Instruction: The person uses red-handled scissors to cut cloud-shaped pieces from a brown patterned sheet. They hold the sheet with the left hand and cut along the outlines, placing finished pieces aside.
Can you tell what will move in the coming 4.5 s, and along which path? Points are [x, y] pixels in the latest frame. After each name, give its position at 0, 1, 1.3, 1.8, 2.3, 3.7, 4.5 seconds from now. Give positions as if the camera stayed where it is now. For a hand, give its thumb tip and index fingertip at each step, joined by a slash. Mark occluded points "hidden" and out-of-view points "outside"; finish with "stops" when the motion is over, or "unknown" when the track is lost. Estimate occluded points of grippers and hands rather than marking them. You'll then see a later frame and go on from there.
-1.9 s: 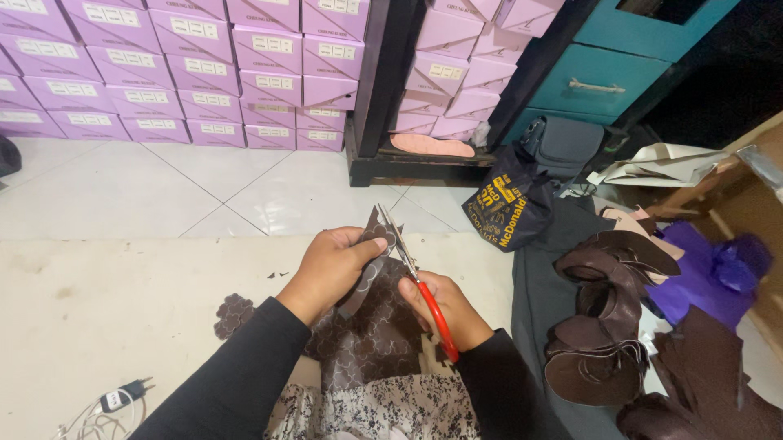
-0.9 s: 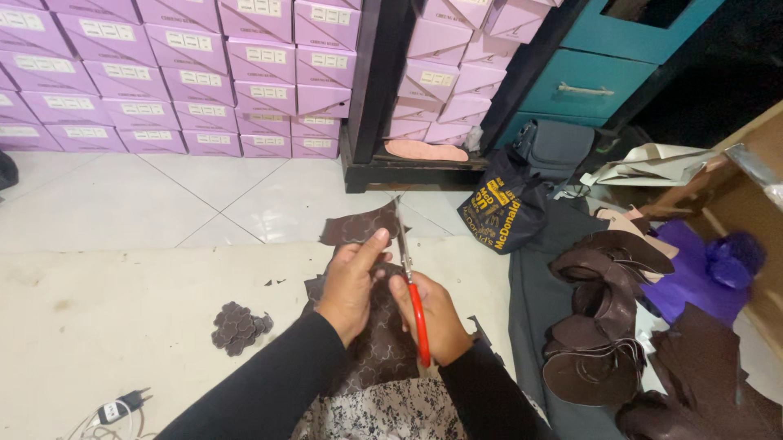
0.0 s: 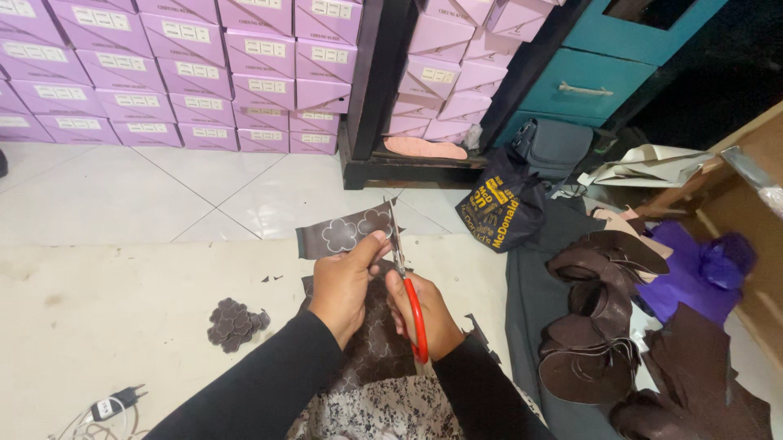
brown strip with flower outlines: [346, 232] [338, 231] [336, 232] [336, 234] [333, 235] [337, 244] [345, 250]
left hand: [378, 237]/[385, 242] [377, 238]/[381, 247] [376, 239]/[378, 256] [377, 240]/[380, 245] [376, 239]/[380, 249] [372, 242]/[375, 249] [371, 247]/[385, 256]
right hand: [393, 274]/[393, 302] [392, 280]/[399, 308] [392, 282]/[396, 308] [388, 286]/[393, 307] [386, 286]/[387, 306] [386, 284]/[385, 302] [386, 271]/[372, 291]

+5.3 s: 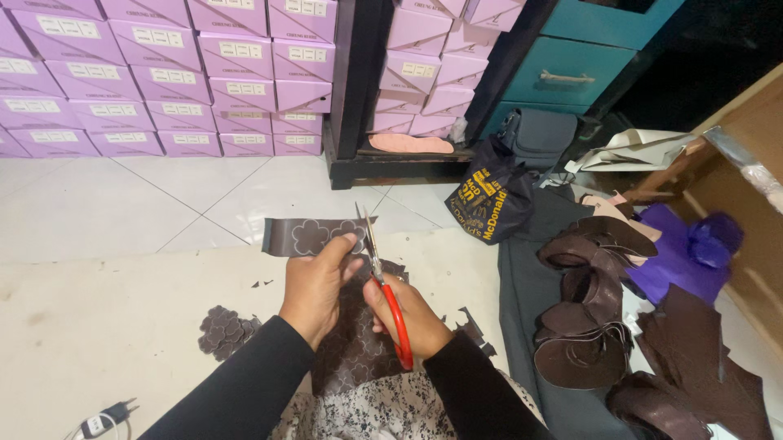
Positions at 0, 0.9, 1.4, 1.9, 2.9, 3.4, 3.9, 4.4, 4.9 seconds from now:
brown strip with flower outlines: [313, 237] [321, 230] [319, 213] [332, 208] [331, 199] [345, 196] [342, 195] [338, 198] [339, 210]
right hand: [368, 283]/[370, 303] [382, 277]/[386, 300] [376, 278]/[385, 304] [377, 282]/[380, 306] stops

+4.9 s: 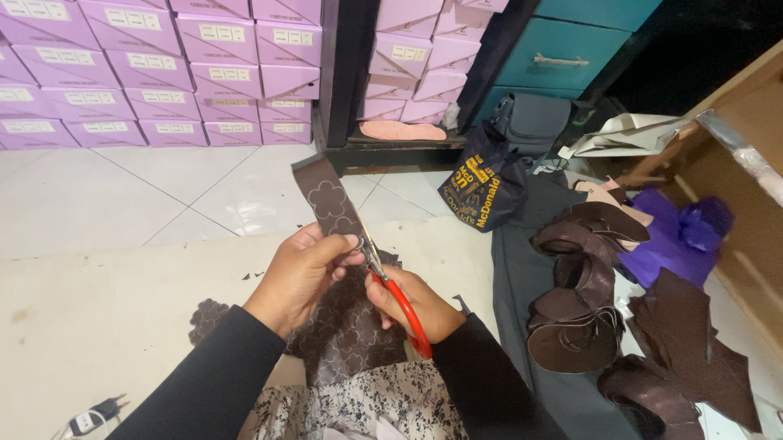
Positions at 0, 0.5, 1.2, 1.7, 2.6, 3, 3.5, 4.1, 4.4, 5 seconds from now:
brown strip with flower outlines: [328, 199] [326, 199] [321, 205] [315, 213] [311, 209] [340, 193] [340, 192] [354, 192] stops
left hand: [349, 238]/[351, 235] [348, 236]/[351, 234] [352, 237]/[352, 232] [353, 230]/[350, 238] [345, 230]/[341, 228] [335, 229]/[334, 219] [334, 227]/[329, 208] [350, 231]/[343, 208] stops
right hand: [371, 284]/[369, 297] [368, 283]/[366, 296] [373, 280]/[367, 293] [370, 270]/[367, 288] [371, 274]/[374, 296] [374, 270]/[375, 291] [356, 278]/[357, 298] [363, 270]/[366, 295] stops

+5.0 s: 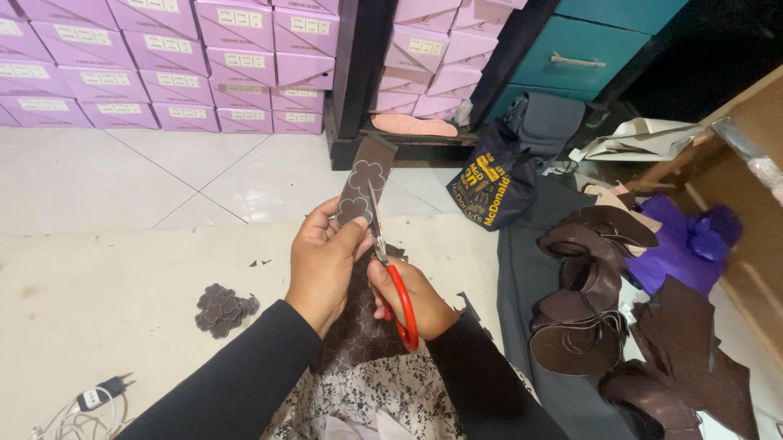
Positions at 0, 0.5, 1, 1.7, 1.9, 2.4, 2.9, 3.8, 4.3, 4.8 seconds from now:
brown strip with flower outlines: [365, 182] [364, 178] [365, 179] [368, 179] [371, 180] [375, 187] [385, 197] [390, 200] [390, 196] [378, 192]
left hand: [362, 221]/[355, 198] [361, 220]/[355, 198] [361, 221]/[357, 198] [361, 221]/[358, 198] [356, 220]/[352, 196] [351, 221]/[342, 202] [345, 216]/[337, 204] [351, 217]/[345, 208] [358, 222]/[353, 214] [361, 228]/[358, 221]

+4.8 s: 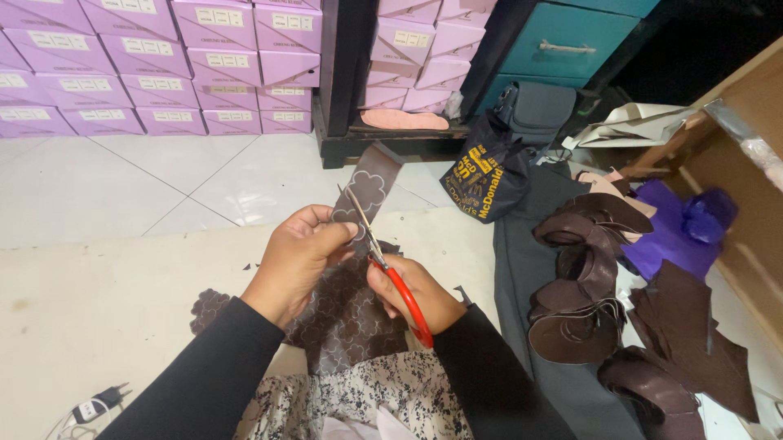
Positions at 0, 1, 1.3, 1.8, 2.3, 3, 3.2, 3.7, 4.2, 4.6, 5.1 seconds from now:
brown strip with flower outlines: [366, 191] [343, 195] [343, 197] [337, 193] [342, 199] [344, 199] [342, 200] [345, 204] [367, 185] [379, 205] [370, 207]
right hand: [373, 269]/[376, 290] [371, 263]/[366, 282] [370, 266]/[365, 281] [372, 261]/[371, 285] [372, 270]/[373, 285] [370, 269]/[366, 286] [369, 271]/[367, 287] [369, 279]/[381, 297] [361, 259]/[365, 277] [368, 263]/[369, 284] [371, 264]/[380, 287]

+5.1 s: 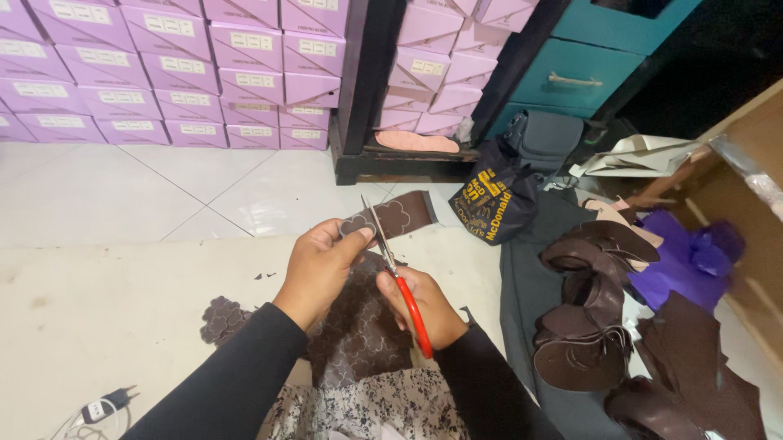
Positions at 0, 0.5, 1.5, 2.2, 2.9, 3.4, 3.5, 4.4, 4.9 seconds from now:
red-handled scissors: [396, 275] [396, 278] [380, 280] [384, 280] [382, 285] [384, 286] stops
brown strip with flower outlines: [391, 218] [380, 227] [428, 226] [429, 254] stops
left hand: [367, 232]/[372, 236] [363, 233]/[366, 238] [357, 231]/[360, 235] [359, 234]/[364, 236] [355, 243]/[360, 243] [352, 243]/[358, 246] [351, 243]/[356, 247] [358, 244]/[367, 244] [352, 236]/[360, 241]
right hand: [383, 276]/[389, 300] [382, 279]/[396, 302] [368, 279]/[368, 304] [372, 278]/[376, 304] [372, 288]/[362, 287] [372, 289]/[395, 331] [372, 291]/[395, 328] [378, 285]/[379, 304] [378, 289]/[385, 314]

